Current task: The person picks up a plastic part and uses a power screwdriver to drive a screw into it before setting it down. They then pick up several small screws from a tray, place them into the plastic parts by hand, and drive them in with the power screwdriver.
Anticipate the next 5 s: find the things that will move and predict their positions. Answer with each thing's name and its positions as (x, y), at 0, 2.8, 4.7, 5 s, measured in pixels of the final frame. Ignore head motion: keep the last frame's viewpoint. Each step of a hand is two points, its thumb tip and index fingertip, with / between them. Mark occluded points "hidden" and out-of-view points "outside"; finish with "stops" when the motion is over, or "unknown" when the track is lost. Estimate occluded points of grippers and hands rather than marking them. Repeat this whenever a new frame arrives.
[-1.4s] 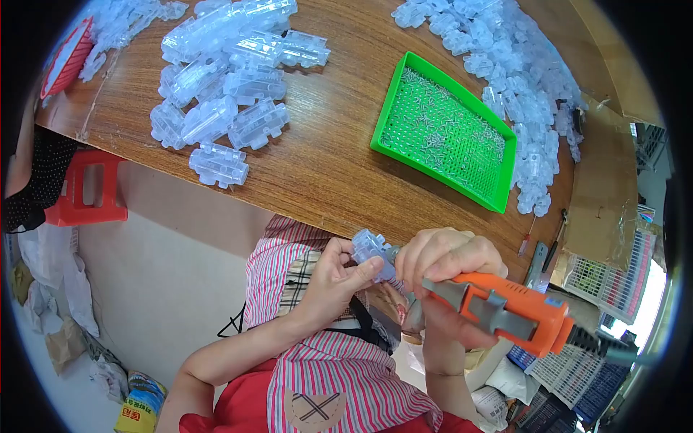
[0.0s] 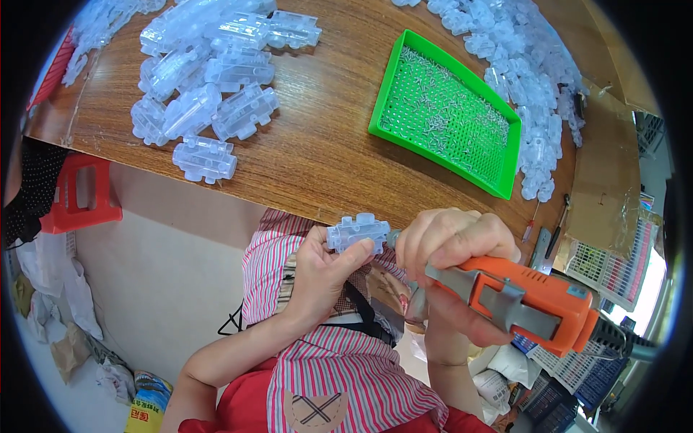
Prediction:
orange power screwdriver: (518, 303) (591, 55) stops
clear plastic part: (205, 159) (221, 170) (372, 151) (372, 151)
clear plastic part: hidden hidden (221, 160) (337, 195)
left hand: (364, 239)/(354, 227) (228, 200)/(229, 172) (224, 184)/(207, 130) (336, 199)/(334, 152)

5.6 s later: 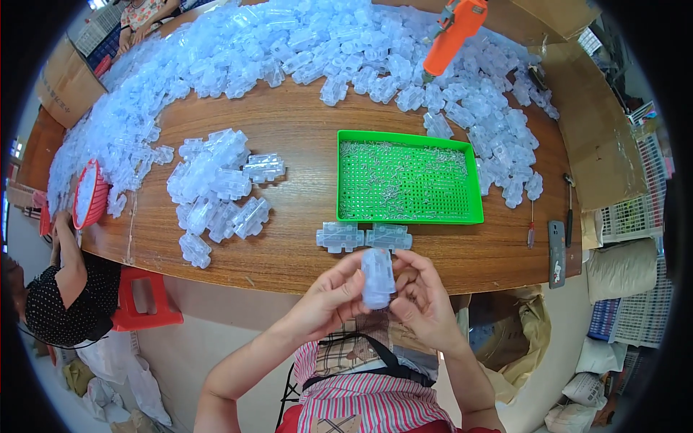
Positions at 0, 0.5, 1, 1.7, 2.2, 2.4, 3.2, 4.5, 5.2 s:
clear plastic part: (377, 277) (434, 253) (421, 238) stops
clear plastic part: (251, 216) (251, 216) (256, 223) (460, 247) (455, 240) (461, 242) stops
clear plastic part: hidden hidden hidden hidden hidden hidden (382, 241) (493, 234) (493, 234)
left hand: (359, 275)/(373, 256) (357, 264)/(346, 252) (259, 242)/(238, 220) (353, 270)/(324, 218) (347, 256)/(311, 220) (353, 262)/(308, 215) (376, 258)/(378, 223) (350, 186)/(344, 163) (355, 161)/(353, 152)
right hand: (392, 300)/(397, 255) (447, 256)/(446, 241) (434, 240)/(442, 232) (468, 251)/(470, 233) (462, 241)/(471, 229) (466, 243)/(481, 228) (387, 266)/(402, 223) (395, 203)/(399, 156) (391, 203)/(386, 192)

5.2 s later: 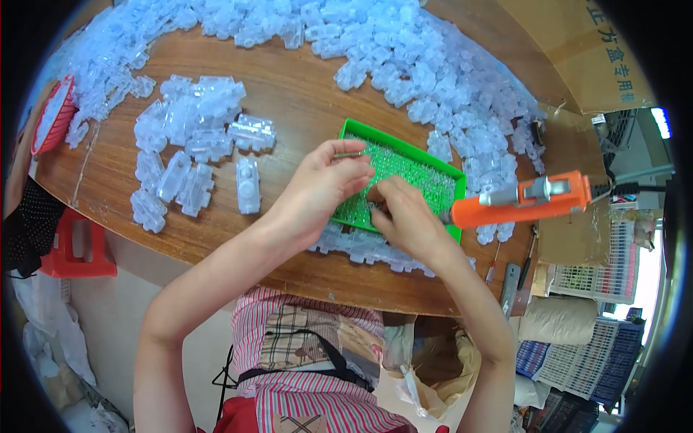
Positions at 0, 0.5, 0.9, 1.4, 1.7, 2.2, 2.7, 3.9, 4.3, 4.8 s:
handful of small screws: (376, 204) (397, 188) (358, 188) (333, 188) (350, 187) (325, 180) (356, 210) (421, 301) (432, 304) (435, 294)
left hand: (367, 161)/(362, 149) (359, 151)/(378, 156) (351, 150)/(384, 146) (327, 152)/(353, 151) (347, 148)/(375, 148) (316, 139)/(353, 131) (351, 168)/(392, 165) (423, 277)/(432, 284) (439, 285)/(445, 289) (439, 274)/(446, 276)
right hand: (378, 211)/(376, 198) (397, 186)/(395, 181) (413, 186)/(407, 182) (376, 216)/(375, 212) (392, 192)/(393, 187) (386, 196)/(390, 182) (385, 227)/(389, 210) (467, 276)/(471, 274) stops

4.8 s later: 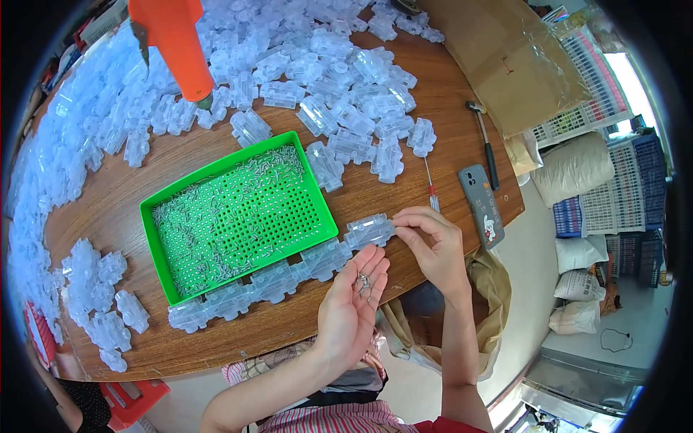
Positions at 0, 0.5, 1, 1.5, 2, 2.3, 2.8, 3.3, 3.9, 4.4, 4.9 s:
handful of small screws: (364, 284) (366, 284) (355, 290) (355, 289) (356, 290) (356, 290) (357, 291) (348, 298) (346, 297) (330, 300) (334, 300)
right hand: (398, 232)/(398, 224) (385, 283)/(384, 272) (391, 275)/(395, 268) (384, 244)/(389, 237) (385, 243)/(389, 237) (389, 247)/(395, 239) (373, 287)/(375, 277) (362, 286)/(368, 276) (383, 248)/(388, 242) (371, 241)/(373, 235) (370, 244)/(371, 236)

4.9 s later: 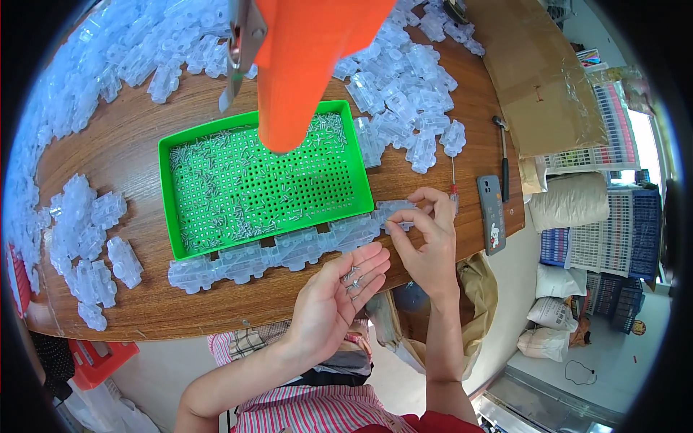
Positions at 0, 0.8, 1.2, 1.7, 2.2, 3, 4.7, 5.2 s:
handful of small screws: (353, 277) (362, 277) (362, 279) (359, 293) (356, 291) (353, 288) (331, 293) (334, 290)
right hand: (393, 227)/(396, 220) (376, 271)/(382, 263) (380, 274)/(383, 265) (388, 276)/(392, 269) (389, 282)/(389, 272) (385, 234)/(387, 228) (369, 247)/(372, 240) (369, 247)/(374, 238)

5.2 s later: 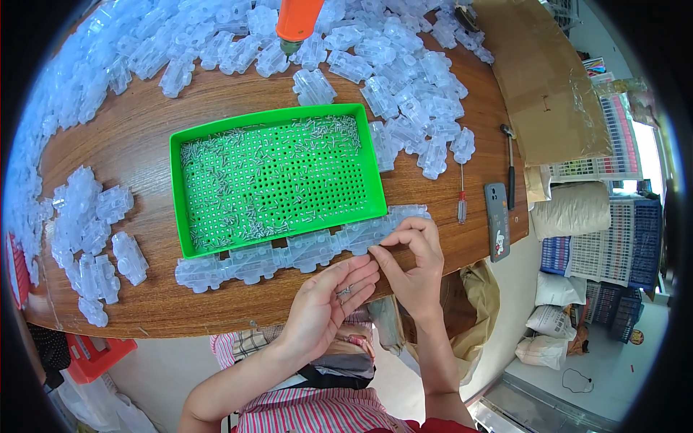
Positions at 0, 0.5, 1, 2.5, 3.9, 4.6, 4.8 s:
handful of small screws: (343, 292) (357, 296) hidden (324, 299) (315, 299) (316, 297) (322, 298)
left hand: (340, 259)/(366, 259) (331, 251)/(388, 262) (359, 268)/(374, 271) (314, 264)/(348, 270) (297, 264)/(339, 259) (296, 264)/(338, 257) (286, 257)/(346, 252)
right hand: (378, 250)/(384, 242) (368, 288)/(370, 282) (381, 276)/(384, 266) (360, 251)/(357, 241) (356, 253)/(359, 245) (356, 253)/(360, 243) (356, 288)/(354, 279)

